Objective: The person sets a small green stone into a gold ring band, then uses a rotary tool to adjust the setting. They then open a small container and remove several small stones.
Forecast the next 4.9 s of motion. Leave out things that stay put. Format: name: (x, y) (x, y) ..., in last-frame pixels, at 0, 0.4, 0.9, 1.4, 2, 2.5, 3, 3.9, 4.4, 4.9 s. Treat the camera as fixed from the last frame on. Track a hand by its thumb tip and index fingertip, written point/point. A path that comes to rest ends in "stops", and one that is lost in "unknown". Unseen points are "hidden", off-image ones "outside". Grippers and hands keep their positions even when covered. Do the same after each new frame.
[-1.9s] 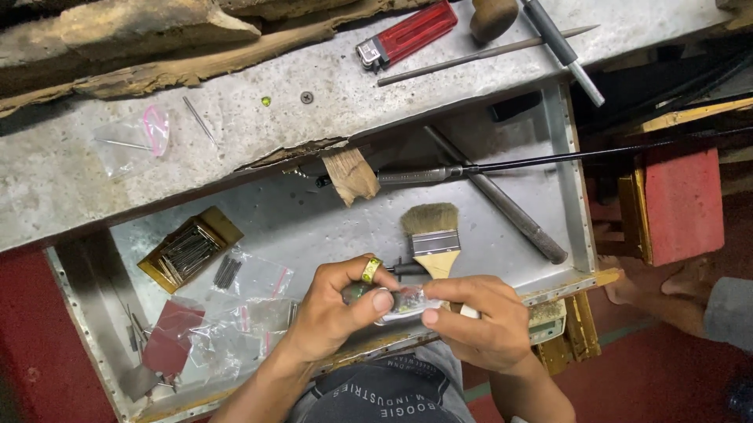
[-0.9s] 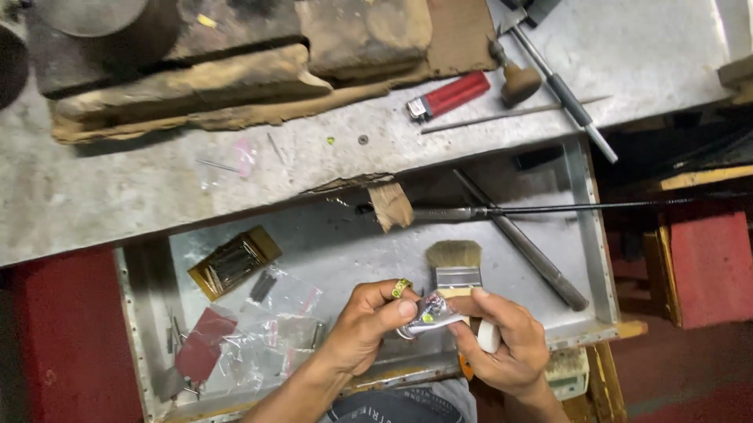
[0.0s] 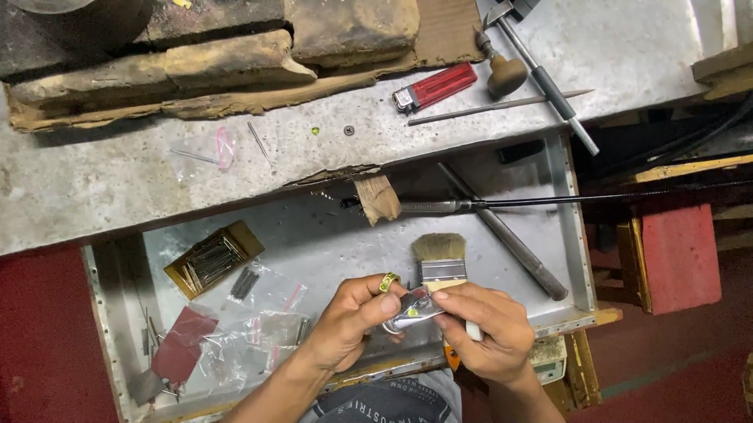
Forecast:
small clear bottle: (386, 320) (385, 319) (378, 308) (380, 313) (368, 314) (372, 325) (392, 321) (487, 295) stops
white bottle cap: (474, 329) (474, 328) (476, 326) (473, 337) (514, 308) (481, 320) (448, 331) (520, 289) stops
small plastic bag of colored gemstones: (415, 304) (414, 303) (420, 302) (425, 304) (462, 275) (504, 246) (504, 246) (504, 246) (463, 275) (406, 300)
folded white paper slip: (414, 318) (414, 320) (420, 316) (415, 318) (409, 321) (418, 336) (421, 322) hidden hidden hidden
left hand: (399, 301)/(412, 305) (399, 304)/(406, 302) (404, 312)/(410, 292) (423, 332)/(414, 295) (396, 328)/(403, 302) (406, 350)/(409, 311) (397, 320)/(415, 296) (396, 286)/(400, 283) (406, 290)/(418, 272) (397, 324)/(389, 279)
right hand: (434, 315)/(438, 296) (432, 318)/(441, 296) (431, 318)/(442, 307) (426, 330)/(439, 321) (480, 298)/(483, 299) (472, 309)/(485, 286) (401, 343)/(418, 301) (520, 283)/(523, 272) (473, 283)/(477, 278) (452, 318)/(459, 274)

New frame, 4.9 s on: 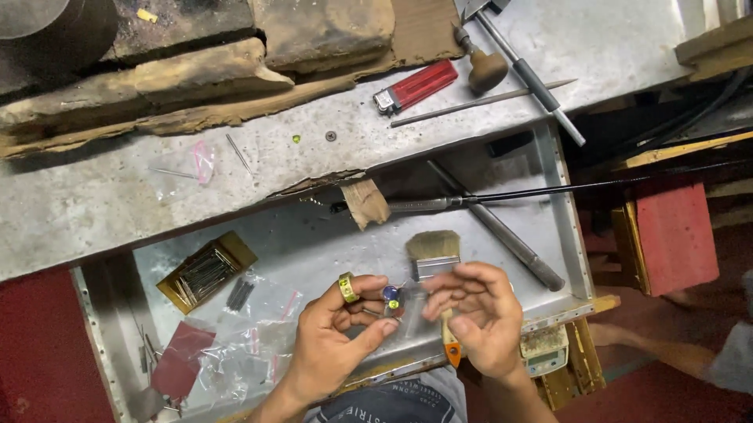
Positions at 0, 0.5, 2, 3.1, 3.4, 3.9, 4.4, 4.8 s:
small plastic bag of colored gemstones: (401, 303) (404, 299) (321, 305) (339, 298) (340, 298) (346, 302) stops
small green stone: (295, 139) (295, 139) hidden (347, 309) hidden hidden hidden (353, 318)
left hand: (395, 327)/(383, 282) (401, 325)/(385, 283) (326, 328)/(303, 280) (343, 319)/(337, 272) (341, 318)/(343, 272) (342, 327)/(341, 277) stops
right hand: (449, 318)/(454, 273) (417, 349)/(438, 266) (280, 137)/(299, 135) (348, 308)/(347, 300) (352, 313)/(349, 300) (359, 320)/(356, 306) (359, 327)/(355, 312) (360, 324)/(357, 313)

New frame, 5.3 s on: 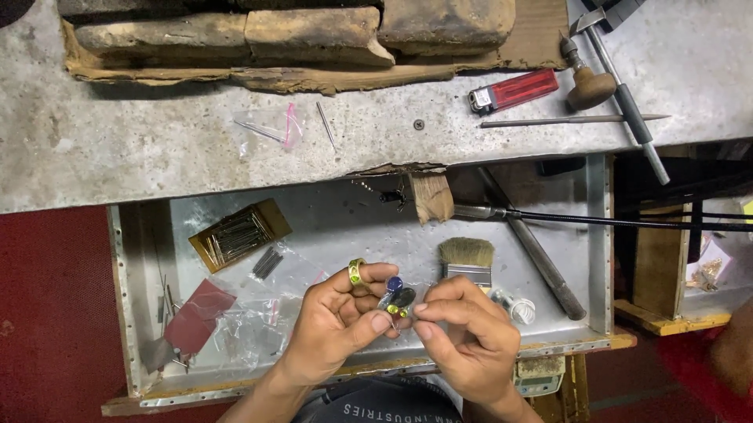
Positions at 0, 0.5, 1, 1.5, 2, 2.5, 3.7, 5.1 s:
small plastic bag of colored gemstones: (399, 297) (399, 292) (383, 275) (392, 275) (394, 287) (454, 301) (575, 333) hidden
small green stone: (404, 311) hidden hidden hidden (448, 131) stops
left hand: (390, 318)/(395, 272) (394, 312)/(394, 266) (384, 297)/(377, 256) (388, 291)/(381, 254) (390, 303)/(380, 262) (432, 311)/(438, 290) (531, 345)/(532, 316) (522, 319)/(535, 305)
right hand: (417, 321)/(418, 311) (407, 314)/(417, 297) (442, 297)/(437, 294) (467, 263)/(470, 263) (522, 159)/(514, 155) (474, 309)/(478, 301) (569, 332)/(571, 325) (546, 332)/(548, 332)

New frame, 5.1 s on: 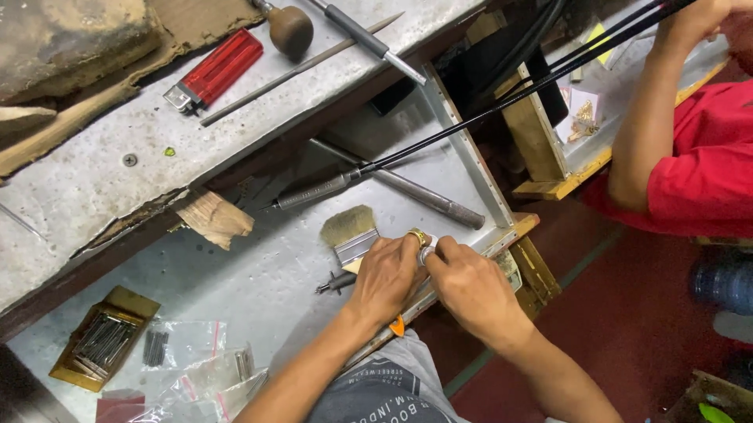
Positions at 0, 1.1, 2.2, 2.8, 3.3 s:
small clear bottle: (425, 254) (410, 255) (394, 257) (379, 273) (384, 282)
white bottle cap: (430, 244) (430, 244) (434, 243) (391, 269) (392, 276)
left hand: (419, 263)/(419, 246) (425, 269)/(408, 244) (410, 278)/(389, 246) (393, 284)/(368, 261) (379, 280)/(387, 243)
right hand: (438, 266)/(439, 265) (419, 272)/(418, 248) (429, 257)/(430, 227) (393, 291)/(388, 256) (388, 293)/(394, 271)

